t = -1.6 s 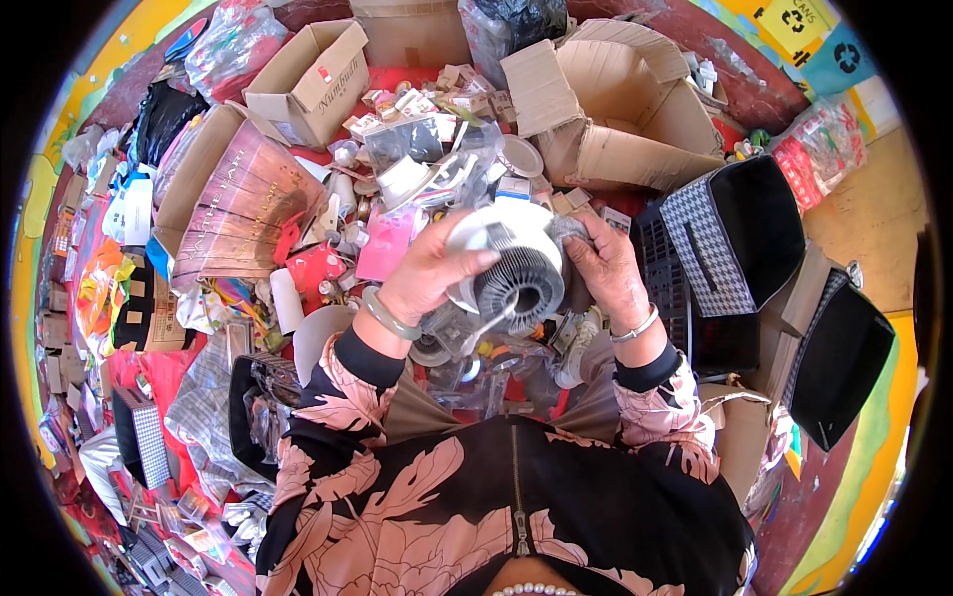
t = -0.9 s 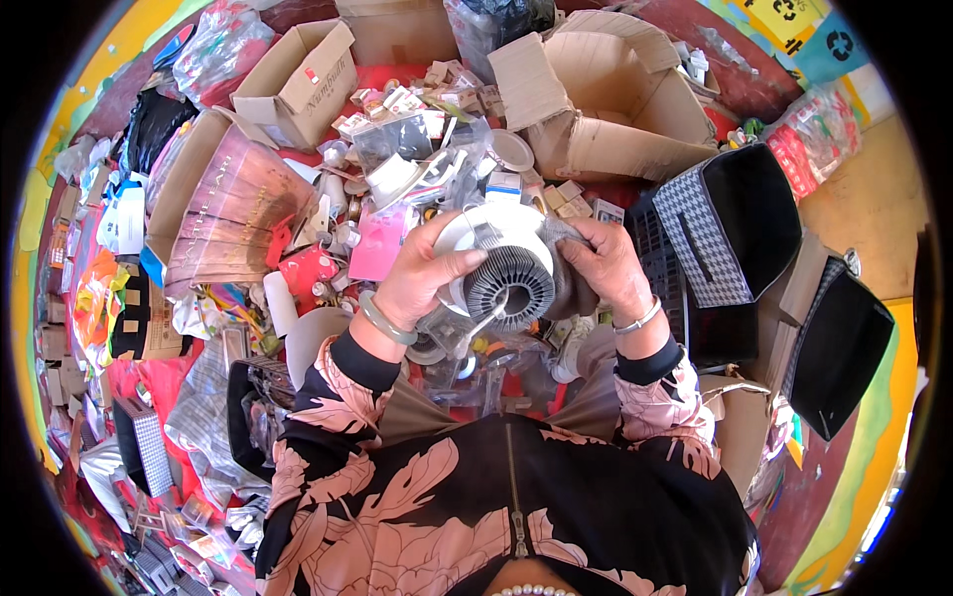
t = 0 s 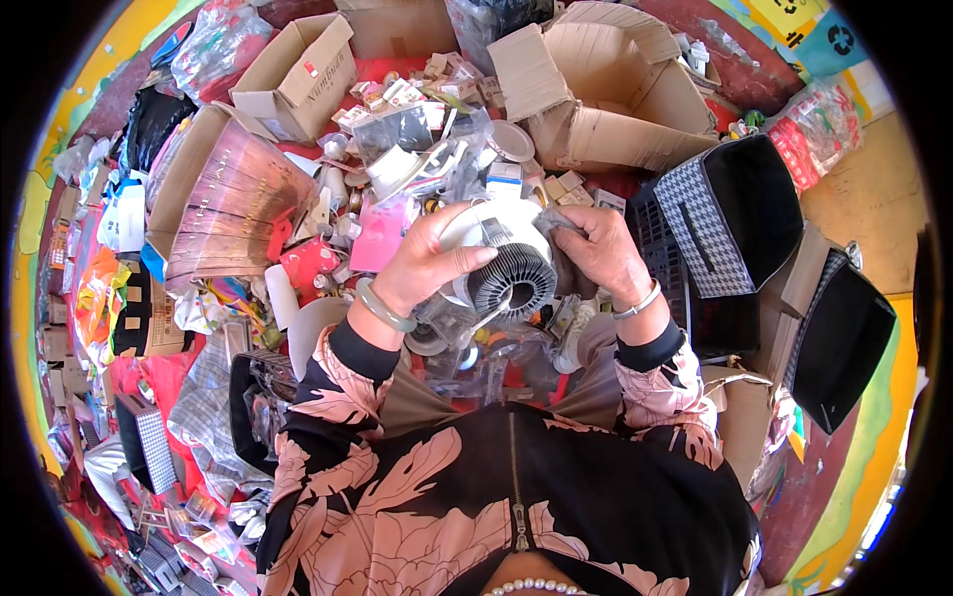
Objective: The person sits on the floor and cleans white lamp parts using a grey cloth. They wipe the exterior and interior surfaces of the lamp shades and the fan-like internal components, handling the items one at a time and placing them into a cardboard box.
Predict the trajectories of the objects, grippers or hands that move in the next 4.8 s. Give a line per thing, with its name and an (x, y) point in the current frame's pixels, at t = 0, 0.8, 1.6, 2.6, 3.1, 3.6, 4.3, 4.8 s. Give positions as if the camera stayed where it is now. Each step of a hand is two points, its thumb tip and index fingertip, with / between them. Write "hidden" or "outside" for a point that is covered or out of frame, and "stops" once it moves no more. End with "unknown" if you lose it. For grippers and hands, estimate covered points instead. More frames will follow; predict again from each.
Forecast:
white round lamp with grey finned heat sink: (500, 261) (501, 261) (506, 289) (495, 279) (505, 280) (487, 252) (483, 246) (493, 266)
grey cloth: (554, 226) (558, 233) (538, 242) (563, 263) (550, 242) (574, 211) (554, 242) (560, 264)
left hand: (493, 255)/(503, 213) (488, 249)/(497, 210) (506, 281)/(515, 245) (487, 268)/(497, 227) (485, 273)/(497, 229) (453, 234)/(465, 192) (444, 236)/(449, 183) (471, 253)/(479, 205)
right hand: (558, 234)/(546, 224) (560, 236)/(550, 232) (543, 248)/(532, 239) (558, 253)/(553, 256) (543, 244)/(532, 243) (595, 200)/(580, 183) (566, 222)/(538, 213) (558, 241)/(543, 237)

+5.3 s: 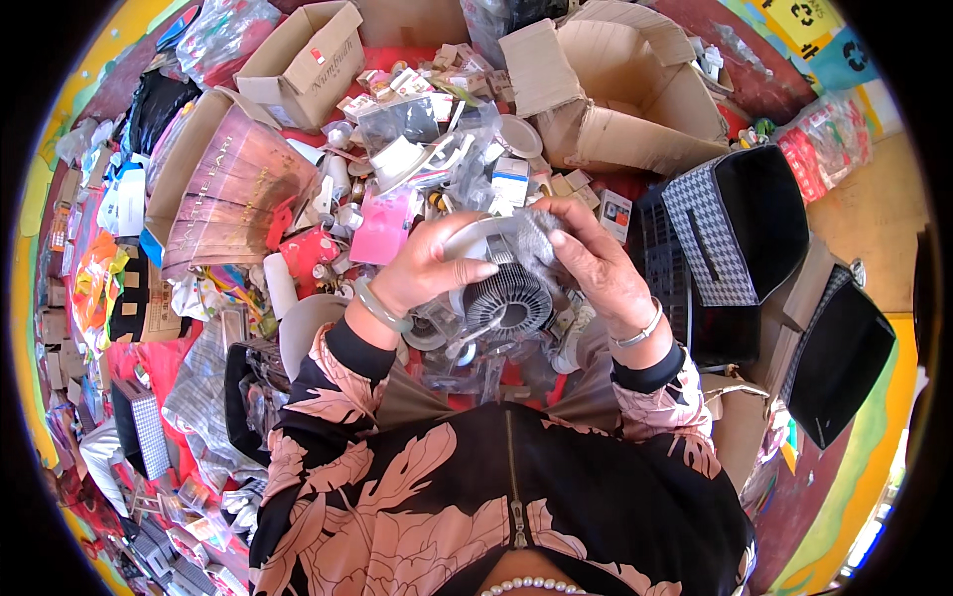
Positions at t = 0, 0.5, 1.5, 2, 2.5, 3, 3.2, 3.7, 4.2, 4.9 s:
white round lamp with grey finned heat sink: (500, 279) (506, 286) (499, 294) (499, 313) (481, 262) (477, 223) (475, 229) (492, 274) (496, 305) (477, 261)
grey cloth: (536, 243) (578, 232) (557, 257) (532, 265) (547, 241) (548, 244) (547, 249) (554, 231) (517, 248) (503, 238)
left hand: (489, 273)/(498, 227) (499, 290)/(508, 246) (492, 287)/(503, 247) (499, 311)/(513, 264) (444, 239)/(457, 195) (422, 209)/(434, 161) (420, 220)/(430, 161) (469, 262)/(483, 210) (490, 290)/(502, 248) (476, 244)/(478, 195)
right hand: (550, 236)/(535, 215) (594, 213)/(580, 199) (554, 262)/(544, 260) (527, 271)/(542, 269) (547, 239)/(541, 248) (543, 244)/(526, 245) (540, 244)/(532, 252) (546, 231)/(569, 252) (516, 256)/(534, 256) (507, 259)/(501, 224)

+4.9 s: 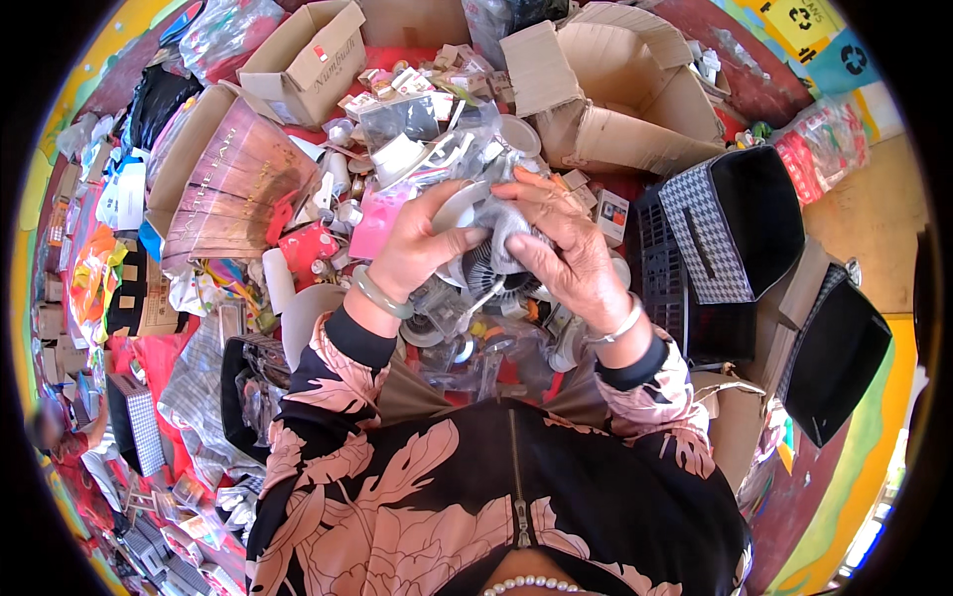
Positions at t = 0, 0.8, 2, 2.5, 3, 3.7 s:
white round lamp with grey finned heat sink: (479, 250) (437, 191) (494, 285) (492, 280) (467, 245) (483, 255)
grey cloth: (506, 226) (513, 248) (533, 248) (543, 247) (594, 203) (566, 222)
left hand: (478, 233)/(481, 186) (378, 181)/(394, 142) (482, 289)/(492, 228) (483, 277)/(493, 221) (425, 251)/(436, 179) (461, 252)/(472, 192)
right hand: (510, 246)/(504, 213) (536, 286)/(508, 257) (524, 249)/(518, 223) (544, 254)/(529, 204) (639, 191)/(611, 173) (553, 236)/(555, 205)

